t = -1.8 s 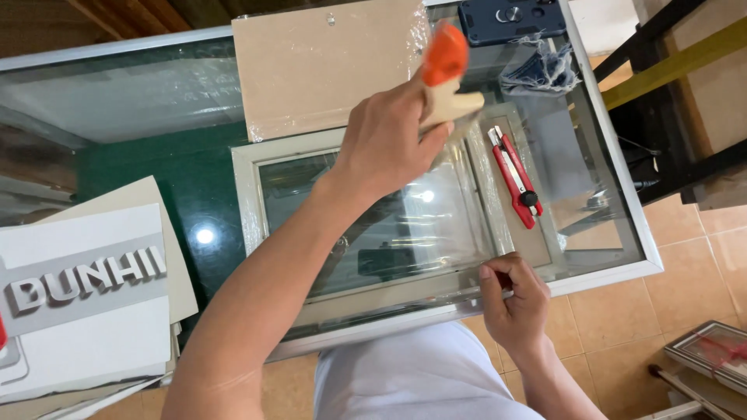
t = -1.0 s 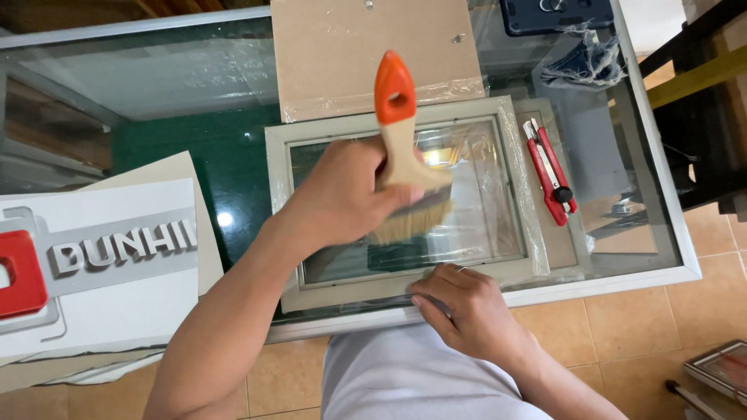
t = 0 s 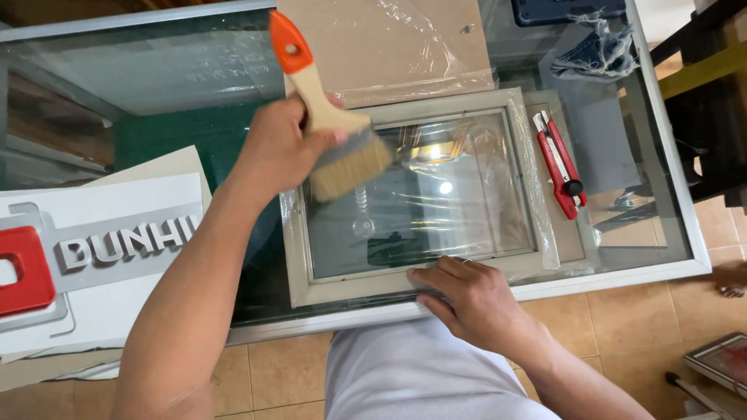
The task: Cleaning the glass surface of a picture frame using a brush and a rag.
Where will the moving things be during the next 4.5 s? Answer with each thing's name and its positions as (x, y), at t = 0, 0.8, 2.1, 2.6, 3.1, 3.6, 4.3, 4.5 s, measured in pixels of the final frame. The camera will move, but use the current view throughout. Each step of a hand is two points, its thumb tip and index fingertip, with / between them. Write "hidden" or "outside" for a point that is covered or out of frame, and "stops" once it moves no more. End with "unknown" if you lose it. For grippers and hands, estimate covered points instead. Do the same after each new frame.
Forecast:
wide paintbrush with orange-tipped wooden handle: (323, 114) (369, 252) (392, 181) (359, 177) (444, 121) (277, 150) (322, 175) (290, 216)
left hand: (345, 152)/(346, 124) (392, 285)/(382, 245) (415, 192)/(398, 170) (368, 195)/(358, 174) (460, 139)/(448, 118) (296, 165)/(280, 139) (353, 301)/(267, 228) (361, 308)/(265, 234)
right hand: (422, 300)/(415, 274) (432, 298)/(424, 255) (540, 201)/(551, 171) (535, 199)/(553, 168) (532, 190)/(537, 168) (524, 194)/(535, 171) (351, 177)/(337, 156) (331, 220)/(301, 195)

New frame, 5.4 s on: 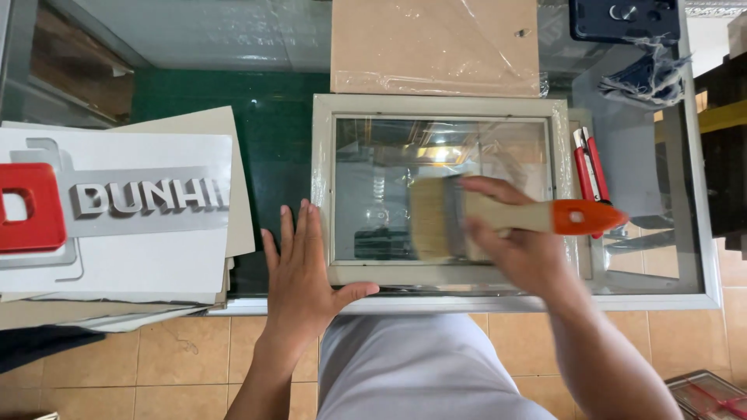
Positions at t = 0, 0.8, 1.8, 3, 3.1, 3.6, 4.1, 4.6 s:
wide paintbrush with orange-tipped wooden handle: (504, 216) (571, 165) (417, 114) (647, 218) (646, 201) stops
frayed blue denim rag: (644, 79) (644, 79) (644, 79) (644, 79) (644, 79) (644, 79) (632, 80) (575, 85)
left hand: (379, 292)/(310, 208) (375, 290)/(306, 208) (380, 288)/(312, 206) (347, 190)/(338, 170) (362, 140)/(360, 132) (385, 111)/(384, 105) (392, 108)/(384, 84) (442, 138)/(439, 118)
right hand: (469, 222)/(464, 185) (534, 178)/(530, 142) (383, 130)/(387, 88) (629, 153)/(644, 148) (577, 131)/(580, 125) (517, 119)/(521, 113) (624, 94)/(662, 49) (584, 105)/(589, 85)

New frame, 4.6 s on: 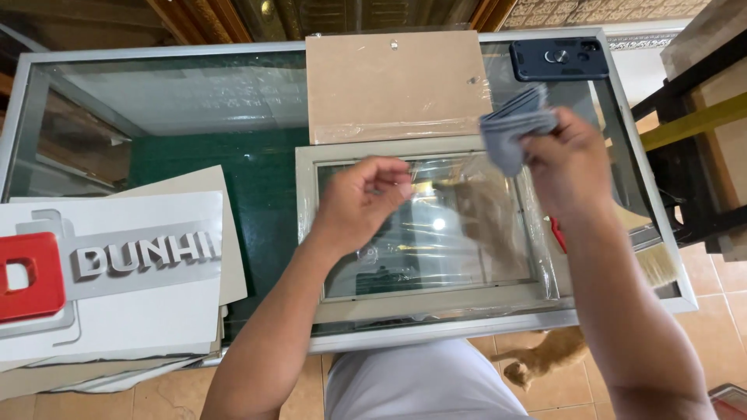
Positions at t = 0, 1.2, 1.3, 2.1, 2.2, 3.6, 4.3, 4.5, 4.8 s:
frayed blue denim rag: (515, 126) (481, 180) (465, 176) (329, 282) (350, 280) (329, 184) (382, 236) (392, 204) (345, 197)
left hand: (402, 183)/(399, 165) (306, 156)/(306, 151) (305, 155)/(305, 151) (303, 154)/(304, 152) (304, 153)/(304, 149) (310, 151)/(307, 150) (292, 140)/(285, 135) (388, 218)/(375, 194) (348, 207)/(327, 182)
right hand: (527, 142)/(527, 124) (488, 195)/(495, 180) (469, 190)/(474, 181) (366, 284)/(331, 276) (376, 290)/(350, 274) (347, 213)/(334, 188) (384, 244)/(387, 224) (393, 211)/(401, 196) (390, 240)/(383, 186)

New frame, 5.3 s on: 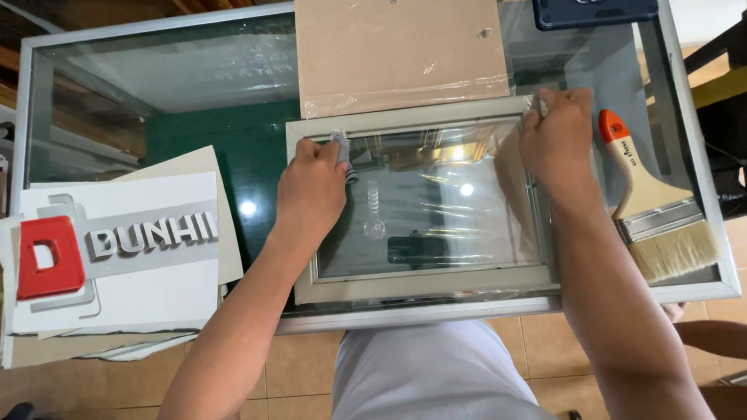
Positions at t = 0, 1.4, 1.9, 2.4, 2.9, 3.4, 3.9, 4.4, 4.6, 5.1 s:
frayed blue denim rag: (341, 154) (518, 127) (519, 194) (497, 258) (334, 260) (413, 232) (518, 193) (344, 232) (349, 240) (369, 164)
left hand: (344, 168)/(336, 149) (501, 136)/(509, 130) (504, 199)/(523, 198) (471, 248)/(503, 262) (306, 263)/(342, 261) (428, 261)/(403, 221) (318, 181)/(317, 151) (292, 140)/(286, 127) stops
right hand: (538, 114)/(542, 96) (532, 118)/(539, 96) (531, 118)/(539, 100) (527, 117)/(535, 102) (529, 120)/(535, 101) (407, 266)/(411, 213) (520, 194)/(524, 173) (358, 249)/(360, 234) (350, 244)/(348, 227) (374, 180)/(373, 166)

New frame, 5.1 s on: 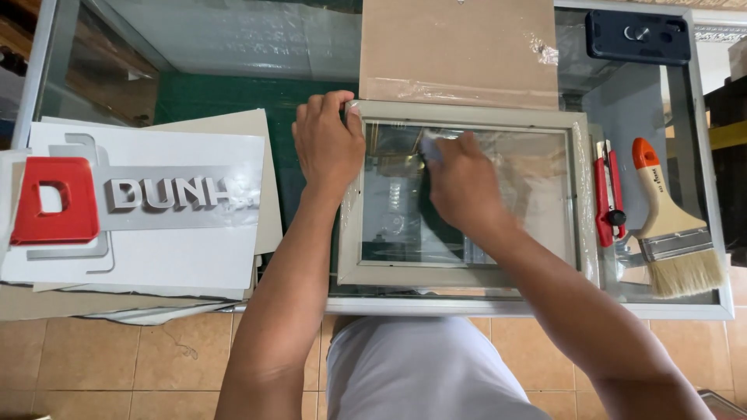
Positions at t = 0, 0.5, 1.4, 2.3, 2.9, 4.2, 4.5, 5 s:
frayed blue denim rag: (431, 148) (365, 231) (548, 223) (586, 215) (371, 177) (373, 259) (410, 240) (447, 242)
left hand: (355, 111)/(349, 98) (350, 110)/(345, 99) (392, 303)/(328, 207) (400, 300)/(338, 204) (402, 299)/(337, 204) (399, 304)/(333, 208) (367, 251)/(346, 194) (445, 262)/(444, 226)
right hand: (433, 165)/(435, 151) (389, 240)/(367, 223) (549, 234)/(560, 219) (582, 197)/(587, 182) (369, 185)/(369, 171) (398, 267)/(370, 248) (422, 233)/(413, 218) (464, 236)/(477, 253)

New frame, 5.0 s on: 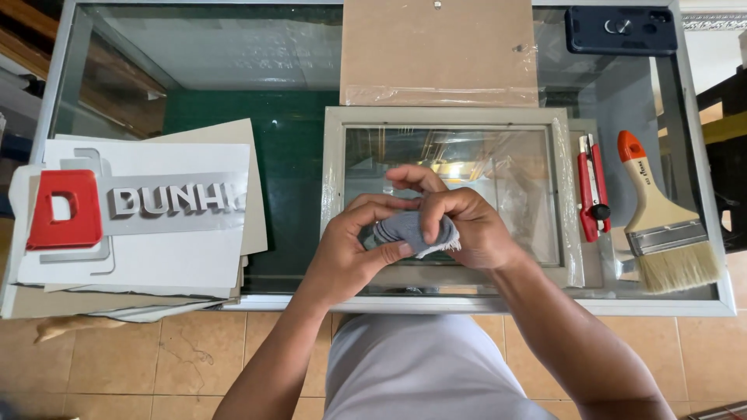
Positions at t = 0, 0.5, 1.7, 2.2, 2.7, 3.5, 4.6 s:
frayed blue denim rag: (412, 231) (366, 185) (449, 142) (515, 135) (555, 131) (536, 195) (553, 255)
left hand: (414, 251)/(409, 216) (365, 201)/(357, 185) (444, 164)/(450, 129) (500, 157)/(512, 138) (531, 152)/(544, 133) (510, 195)/(551, 189) (539, 246)/(550, 259)
right hand: (428, 225)/(440, 241) (461, 201)/(430, 184) (557, 126)/(566, 109) stops

